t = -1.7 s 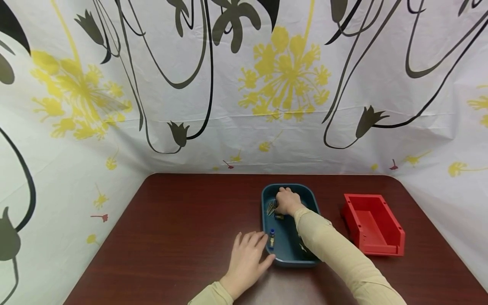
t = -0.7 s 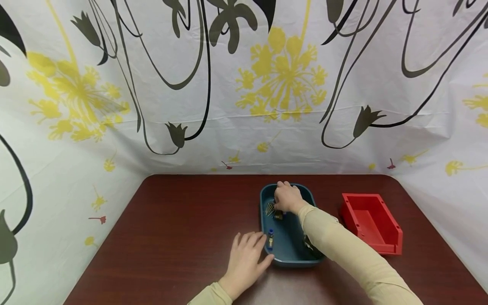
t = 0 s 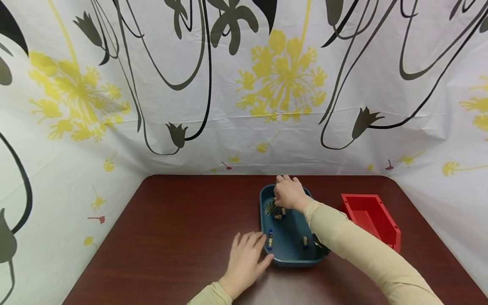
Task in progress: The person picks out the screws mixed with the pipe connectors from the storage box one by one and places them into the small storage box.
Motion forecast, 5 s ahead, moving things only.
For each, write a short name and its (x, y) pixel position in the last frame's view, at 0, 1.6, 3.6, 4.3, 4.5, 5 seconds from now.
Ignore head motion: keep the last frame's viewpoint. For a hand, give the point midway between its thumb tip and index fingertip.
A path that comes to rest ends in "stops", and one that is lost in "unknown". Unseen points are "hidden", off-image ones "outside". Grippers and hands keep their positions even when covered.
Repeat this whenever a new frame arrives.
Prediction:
small brass screw: (273, 200) (310, 195) (359, 208) (358, 219) (358, 221) hidden
right hand: (282, 203) (320, 199) (367, 213) (366, 221) (365, 223) (365, 226)

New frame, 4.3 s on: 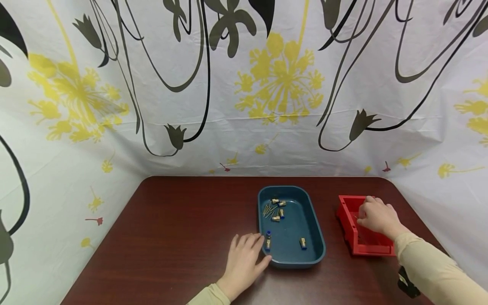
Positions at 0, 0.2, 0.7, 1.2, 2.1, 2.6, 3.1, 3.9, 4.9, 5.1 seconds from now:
right hand: (364, 222) (362, 224) (363, 227) (361, 228) (361, 230) (363, 225) (361, 218) (330, 205) (293, 203) (288, 203)

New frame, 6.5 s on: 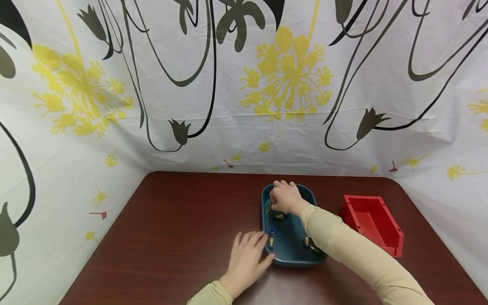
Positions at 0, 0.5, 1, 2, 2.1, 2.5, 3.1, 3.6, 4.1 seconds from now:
right hand: (278, 207) (277, 209) (276, 211) (277, 214) (276, 214) (276, 215) (277, 217) (277, 214) (281, 209)

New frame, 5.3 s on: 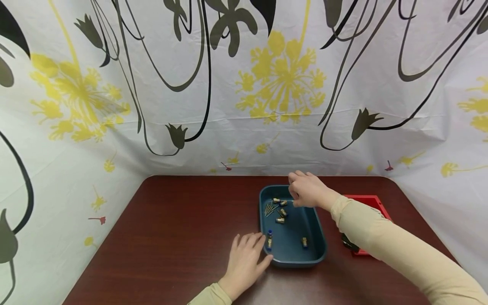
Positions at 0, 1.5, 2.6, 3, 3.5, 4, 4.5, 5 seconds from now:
small brass screw: (291, 201) (341, 204) (356, 215) hidden hidden hidden hidden (363, 241)
right hand: (300, 204) (351, 204) (366, 215) (365, 219) (364, 224) (363, 228) (362, 231) (367, 226)

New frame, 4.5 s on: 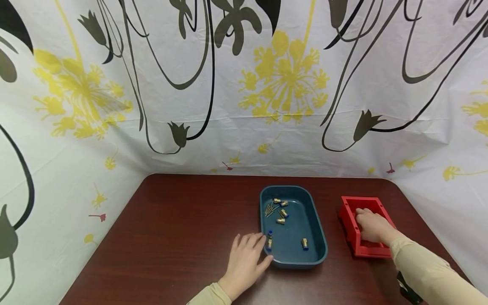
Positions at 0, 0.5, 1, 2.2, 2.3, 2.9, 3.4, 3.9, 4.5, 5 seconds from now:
right hand: (363, 233) (368, 228) (366, 208) (299, 200) (297, 201) (281, 206) (277, 208) (276, 210) (281, 212) (283, 213)

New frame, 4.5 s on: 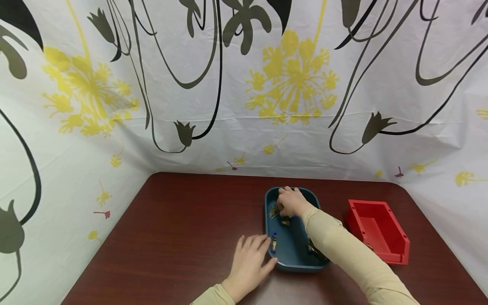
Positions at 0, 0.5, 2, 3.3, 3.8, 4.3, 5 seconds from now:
small brass screw: hidden hidden hidden hidden (290, 207) (303, 205) (329, 207)
right hand: (286, 214) (288, 215) (286, 217) (292, 209) (301, 209) (314, 207) (338, 208)

